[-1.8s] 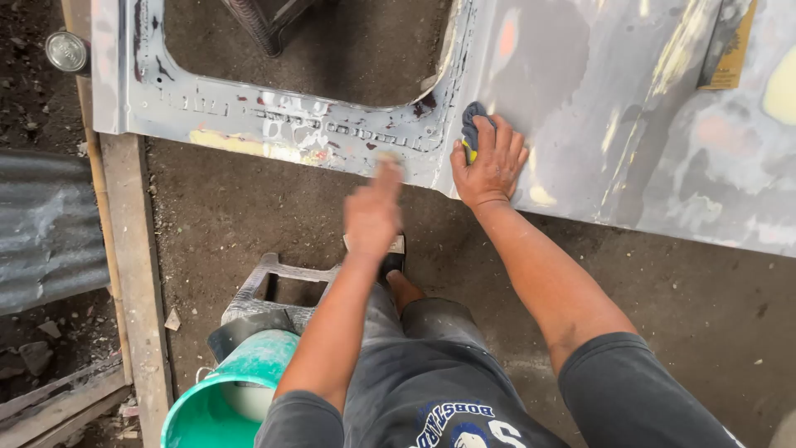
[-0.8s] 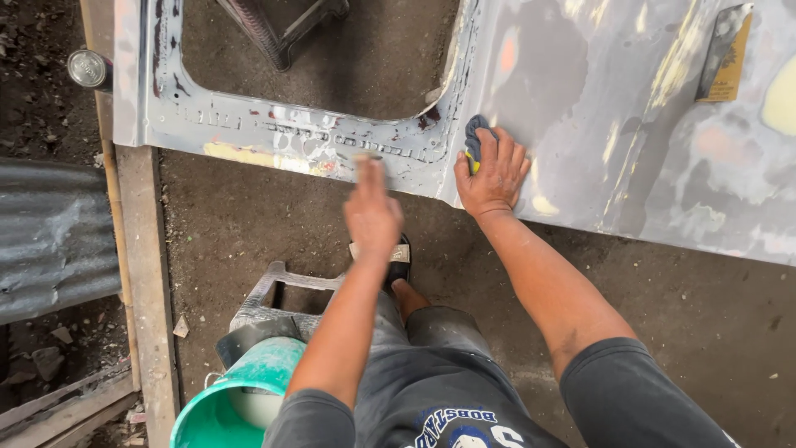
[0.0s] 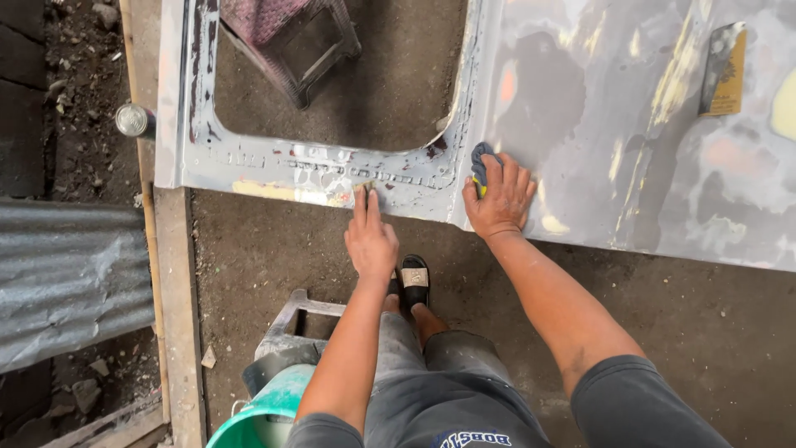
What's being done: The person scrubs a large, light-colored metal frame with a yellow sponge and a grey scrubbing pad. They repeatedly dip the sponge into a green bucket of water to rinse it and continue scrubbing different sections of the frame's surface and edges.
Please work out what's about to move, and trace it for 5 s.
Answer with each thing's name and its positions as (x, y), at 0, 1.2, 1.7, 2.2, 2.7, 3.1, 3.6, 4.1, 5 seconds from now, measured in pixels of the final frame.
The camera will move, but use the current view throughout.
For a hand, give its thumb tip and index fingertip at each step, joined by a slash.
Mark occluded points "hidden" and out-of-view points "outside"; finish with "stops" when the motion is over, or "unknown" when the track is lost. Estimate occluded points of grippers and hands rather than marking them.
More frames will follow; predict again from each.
small sandpaper block: (364, 189) (400, 195) (374, 182) (390, 190) (420, 205) (412, 214) (427, 216) (393, 200) (348, 184)
left hand: (386, 227)/(381, 189) (410, 237)/(422, 206) (390, 221)/(384, 185) (400, 223)/(393, 189) (420, 244)/(423, 208) (417, 255)/(413, 217) (429, 257)/(430, 220) (400, 236)/(405, 199) (366, 219)/(354, 185)

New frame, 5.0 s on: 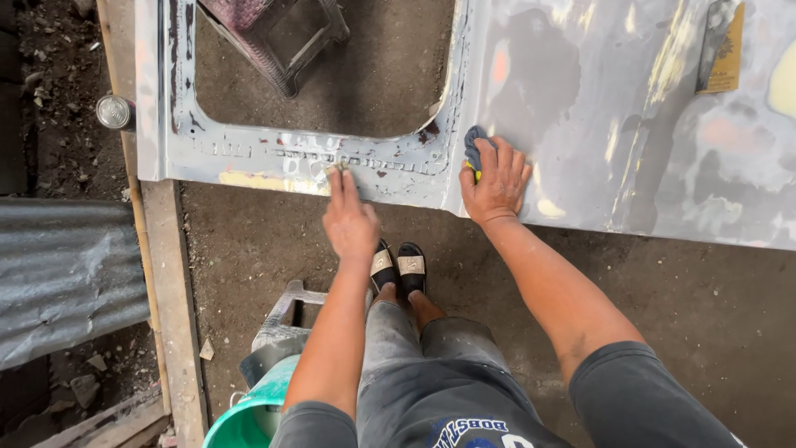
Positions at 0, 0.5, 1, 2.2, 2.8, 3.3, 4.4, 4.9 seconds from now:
small sandpaper block: (337, 171) (329, 214) (301, 228) outside outside outside outside outside
grey and yellow cloth: (474, 149) (410, 177) (328, 191) outside outside outside outside outside
left hand: (358, 206)/(343, 171) (339, 235)/(323, 208) (311, 248)/(294, 220) outside outside outside outside outside
right hand: (466, 167)/(478, 142) (401, 191)/(409, 171) (337, 211)/(324, 192) outside outside outside outside outside

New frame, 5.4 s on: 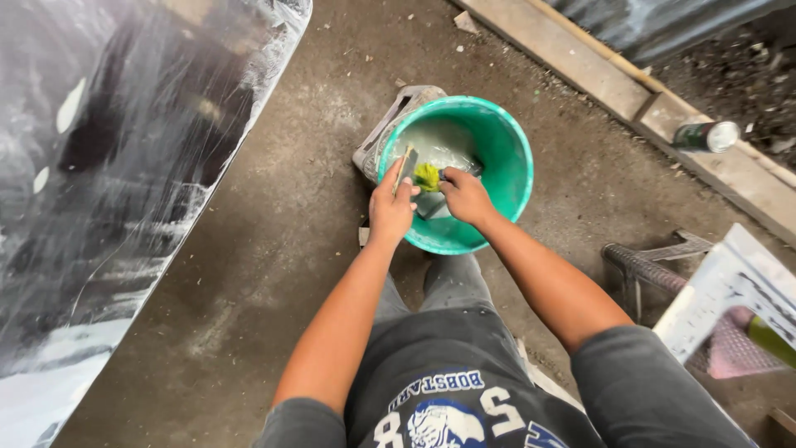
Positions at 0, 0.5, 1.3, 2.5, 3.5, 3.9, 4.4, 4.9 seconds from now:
small sandpaper block: (407, 168) (421, 178) (385, 219) (443, 198) outside outside outside outside
grey and yellow cloth: (429, 178) (441, 203) (421, 214) (470, 213) outside outside outside outside
left hand: (407, 181)/(402, 158) (420, 193)/(419, 173) (387, 229)/(385, 215) (442, 212)/(446, 190) (795, 277)/outside outside outside outside
right hand: (441, 184)/(443, 184) (465, 191)/(460, 188) (431, 205)/(433, 206) (466, 202)/(464, 191) (786, 329)/outside outside outside outside

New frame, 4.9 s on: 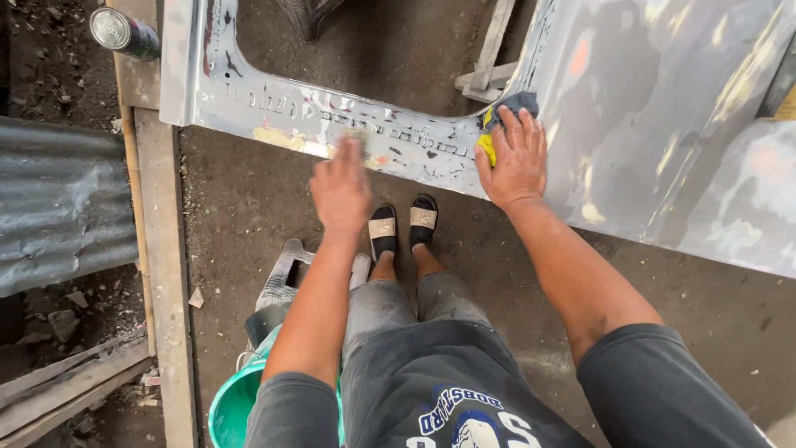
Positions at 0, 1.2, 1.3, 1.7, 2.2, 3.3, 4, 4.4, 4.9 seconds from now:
small sandpaper block: (352, 142) (435, 164) (384, 152) (382, 153) (381, 168) (369, 148) (453, 177) stops
left hand: (357, 169)/(355, 137) (419, 199)/(434, 167) (387, 180)/(382, 154) (389, 181)/(386, 153) (393, 200)/(389, 171) (387, 178)/(383, 150) (435, 203)/(443, 172) (443, 208)/(447, 173) (435, 203)/(443, 174)

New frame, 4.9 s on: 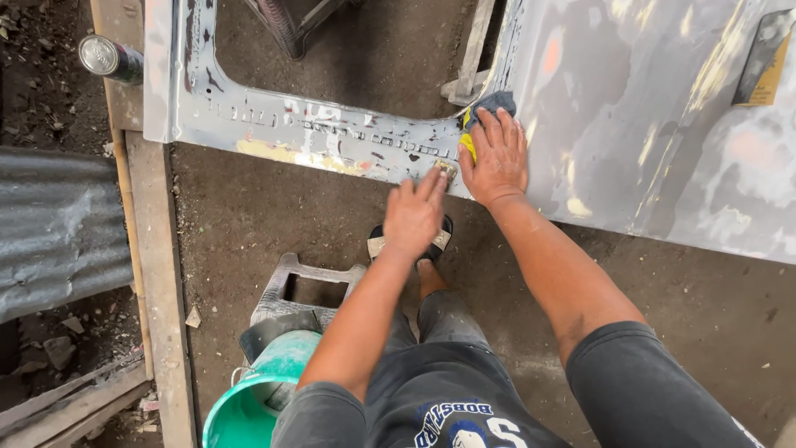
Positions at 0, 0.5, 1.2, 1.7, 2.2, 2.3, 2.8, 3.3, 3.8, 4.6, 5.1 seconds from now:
small sandpaper block: (444, 171) (406, 162) (370, 152) (422, 166) (439, 183) (402, 174) (370, 172) (344, 157) (348, 156) (350, 159) (301, 158)
grey and yellow cloth: (483, 117) (484, 117) (485, 117) (485, 117) (483, 118) (484, 117) (484, 118) (482, 121) (479, 123) (471, 118) (418, 117)
left hand: (425, 199)/(431, 168) (398, 192)/(404, 163) (392, 182)/(382, 154) (413, 194)/(404, 164) (424, 211)/(430, 179) (392, 201)/(398, 172) (383, 204)/(382, 175) (366, 183)/(356, 157) (363, 180)/(351, 156) (352, 189)/(349, 159) (294, 186)/(296, 154)
right hand: (461, 148)/(473, 128) (463, 150)/(473, 130) (463, 150)/(473, 129) (464, 149)/(473, 129) (462, 151)/(472, 130) (463, 150)/(474, 129) (463, 150)/(473, 130) (462, 152)/(471, 134) (458, 154)/(467, 136) (451, 155)/(457, 136) (405, 134)/(409, 128)

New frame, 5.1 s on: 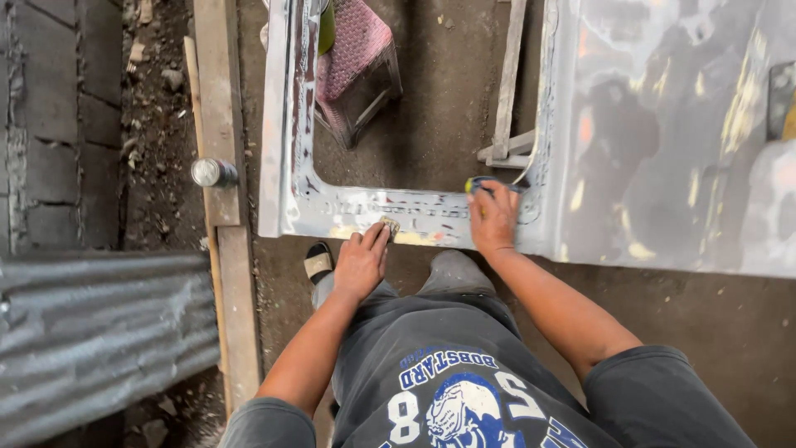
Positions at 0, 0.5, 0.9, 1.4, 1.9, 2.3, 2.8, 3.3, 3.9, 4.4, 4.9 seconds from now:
small sandpaper block: (388, 228) (368, 218) (369, 216) (418, 221) (444, 232) (465, 220) (505, 247) (527, 243) (502, 243) (523, 246) (534, 247)
grey and yellow cloth: (481, 185) (416, 198) (468, 202) (526, 204) (543, 207) stops
left hand: (384, 251)/(385, 225) (360, 243)/(367, 218) (368, 242)/(369, 218) (404, 245)/(419, 222) (446, 267)/(437, 230) (469, 265)/(457, 222) (495, 285)/(497, 246) (510, 286)/(517, 242) (484, 284)/(494, 242) (498, 288)/(515, 244) (515, 292)/(531, 248)
right hand: (471, 200)/(474, 195) (388, 219)/(388, 196) (474, 221)/(468, 209) (533, 224)/(532, 211) (549, 231)/(551, 213) stops

